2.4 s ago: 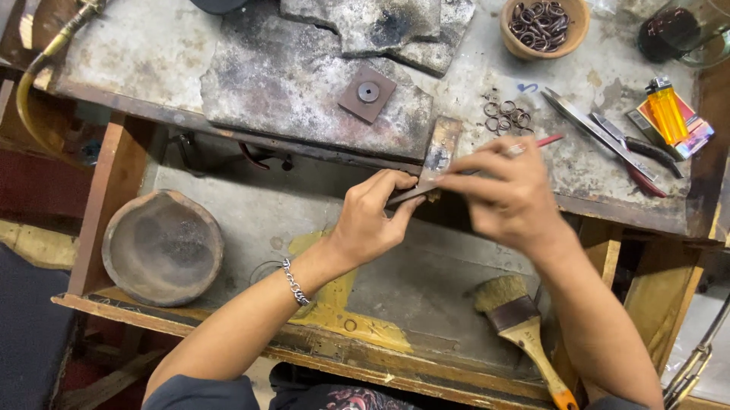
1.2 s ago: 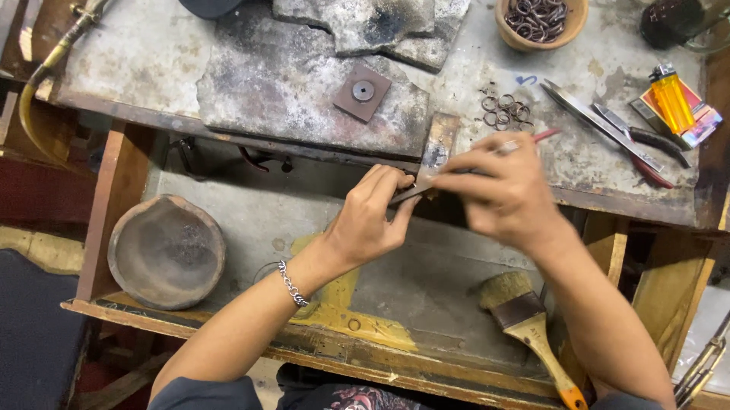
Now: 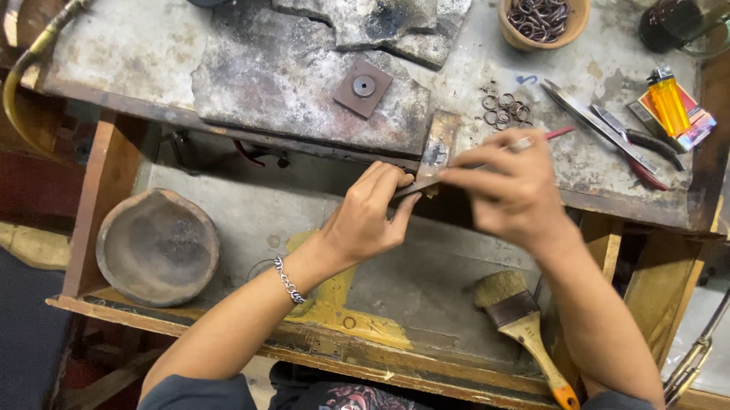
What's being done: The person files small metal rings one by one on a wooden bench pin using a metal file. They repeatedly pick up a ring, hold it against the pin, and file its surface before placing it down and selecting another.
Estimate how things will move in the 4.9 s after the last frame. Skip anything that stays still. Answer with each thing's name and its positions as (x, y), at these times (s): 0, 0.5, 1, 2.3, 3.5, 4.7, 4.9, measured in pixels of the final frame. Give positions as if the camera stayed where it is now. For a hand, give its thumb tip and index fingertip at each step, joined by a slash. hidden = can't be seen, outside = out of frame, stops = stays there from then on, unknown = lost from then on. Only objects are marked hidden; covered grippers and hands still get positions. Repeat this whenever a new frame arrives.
metal file with red handle: (481, 163) (481, 163) (515, 144) (491, 162) (487, 158) (486, 159) (467, 168)
left hand: (412, 192)/(411, 183) (413, 191)/(412, 184) (405, 179)/(418, 170) (421, 192)/(416, 178) stops
right hand: (461, 178)/(438, 187) (461, 177)/(441, 186) (501, 142)/(494, 150) (470, 163)/(458, 176) (470, 171)/(450, 181) (477, 166)/(456, 177) (463, 177)/(442, 186)

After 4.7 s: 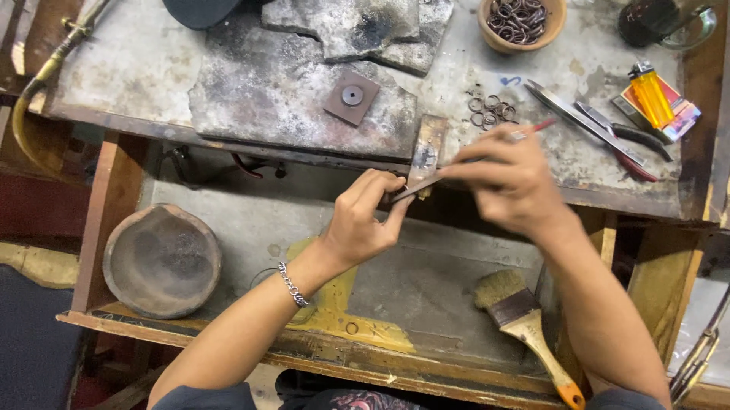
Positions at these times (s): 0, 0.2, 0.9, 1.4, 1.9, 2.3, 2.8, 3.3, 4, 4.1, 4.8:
metal file with red handle: (471, 161) (453, 170) (460, 165) (459, 167) (464, 164) (522, 134) (525, 129) (560, 121) (623, 115) (624, 114) (600, 116)
small metal ring: (403, 186) (402, 188) (401, 185) (405, 186) (404, 187) (394, 192) (394, 199) (378, 265) (361, 332) stops
left hand: (408, 194)/(403, 185) (406, 194)/(403, 184) (406, 195)/(403, 187) (402, 195)/(400, 188) (404, 193)/(401, 186) (401, 200)/(395, 188) (403, 209)/(398, 192) (352, 331)/(372, 306) (456, 132)/(474, 141) (462, 122)/(472, 137) (452, 161)/(456, 144)
right hand: (463, 168)/(443, 179) (451, 179)/(430, 188) (443, 175)/(423, 189) (441, 176)/(419, 190) (447, 172)/(426, 186) (514, 128)/(505, 132) (524, 123)/(513, 126) (550, 113)/(543, 111) (607, 101)/(603, 90) (607, 102)/(604, 90) (585, 100)/(582, 88)

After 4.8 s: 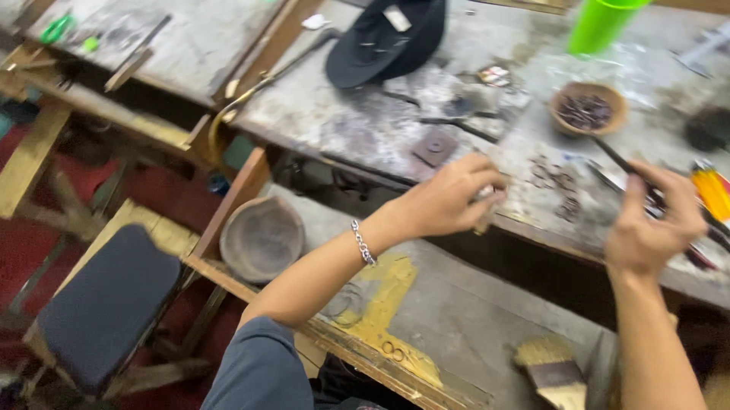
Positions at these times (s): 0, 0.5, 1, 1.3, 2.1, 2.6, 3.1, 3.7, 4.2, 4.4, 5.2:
metal file with red handle: (650, 188) (612, 179) (548, 203) (544, 210) (515, 204) (524, 207) (521, 211) (514, 208) (514, 208) (529, 205) (517, 210)
small metal ring: (497, 189) (455, 217) stops
left hand: (505, 197)/(511, 186) (458, 226)/(456, 221) (464, 229)/(461, 216) stops
right hand: (636, 173)/(632, 163) (599, 177)/(591, 170) (555, 211)/(523, 208) (539, 214)/(516, 217) (516, 214)/(492, 216) (520, 212)/(498, 212) (518, 212)/(499, 215) (514, 223)/(483, 222) (501, 220)/(486, 223) (516, 217)/(495, 218) (506, 224)/(484, 225)

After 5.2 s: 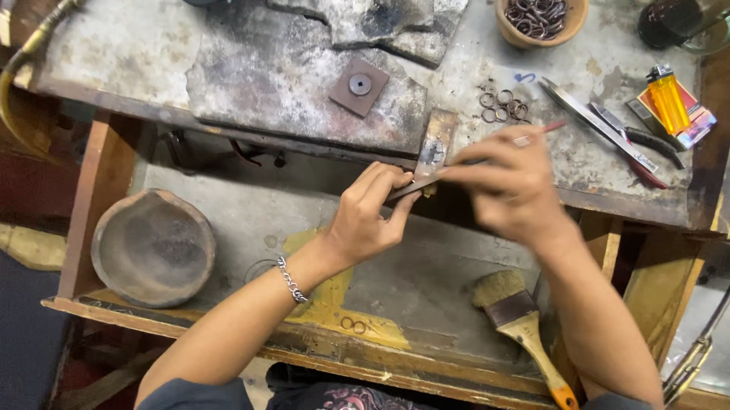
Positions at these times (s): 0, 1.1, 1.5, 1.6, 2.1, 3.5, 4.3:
metal file with red handle: (476, 161) (462, 167) (480, 158) (462, 165) (462, 166) (477, 165) (482, 159)
right hand: (463, 179)/(439, 186) (461, 179)/(437, 185) (464, 173)/(441, 183) (462, 178)/(436, 185) (457, 178)/(437, 185) (465, 166)/(450, 172) (482, 155)/(464, 161)

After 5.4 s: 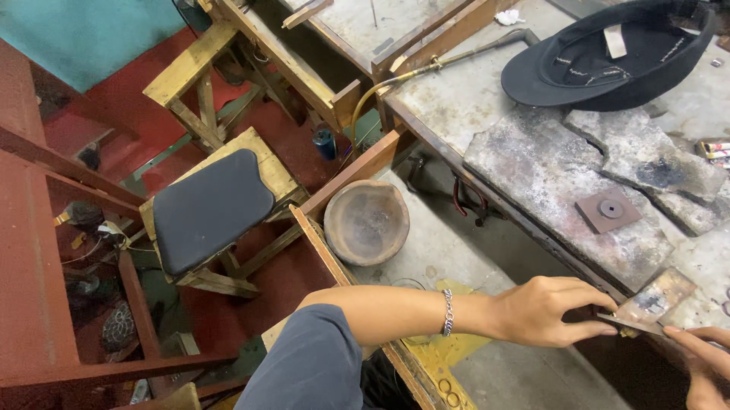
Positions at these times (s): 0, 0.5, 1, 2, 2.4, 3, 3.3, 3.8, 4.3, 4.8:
metal file with red handle: (684, 338) (724, 355) (709, 342) (709, 333) (690, 331) outside (695, 334) (688, 330) (694, 333) (694, 332)
small metal ring: (613, 317) (606, 314) (599, 311) stops
left hand: (609, 335)/(613, 309) (618, 335)/(630, 318) (608, 322)/(623, 310) (613, 319)/(623, 309) (611, 318)/(621, 308) (617, 322)/(622, 313) (613, 321)/(621, 312) (611, 319)/(622, 310) (610, 319)/(618, 310) (614, 319)/(616, 309)
right hand: (701, 362)/(670, 332) (711, 357)/(676, 339) (685, 344)/(656, 334) (696, 343)/(660, 329) (669, 336)/(630, 324) (713, 351)/(677, 332) (666, 337)/(628, 324) (665, 336)/(624, 323) (669, 344)/(631, 322) (682, 343)/(642, 324)

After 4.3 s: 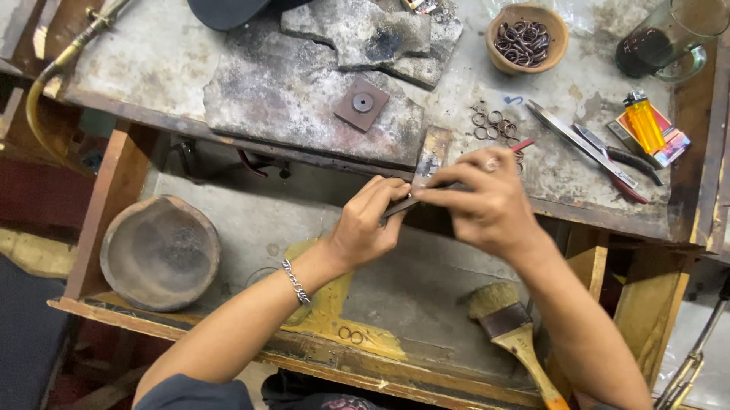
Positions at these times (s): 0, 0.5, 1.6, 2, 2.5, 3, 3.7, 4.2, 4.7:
metal file with red handle: (457, 178) (457, 177) (530, 152) (520, 149) (584, 137) (608, 135) (597, 134) (515, 156) (490, 170)
small metal ring: (408, 192) (407, 193) (409, 197) (396, 200) (375, 271) (357, 330) stops
small metal ring: hidden hidden hidden hidden hidden hidden (465, 166) (405, 193) (402, 197)
left hand: (410, 201)/(408, 192) (412, 200)/(406, 193) (411, 205)/(406, 198) (410, 213)/(407, 198) (388, 283)/(396, 272) (464, 245)/(472, 234) (467, 174)/(469, 179) (406, 200)/(407, 195) (402, 202)/(403, 184)
right hand: (449, 196)/(418, 199) (456, 190)/(425, 195) (521, 161)/(507, 154) (511, 144)/(502, 148) (570, 130)/(571, 120) (591, 125)/(592, 117) (582, 123)/(583, 116) (501, 151)/(486, 158) (479, 173)/(455, 184)

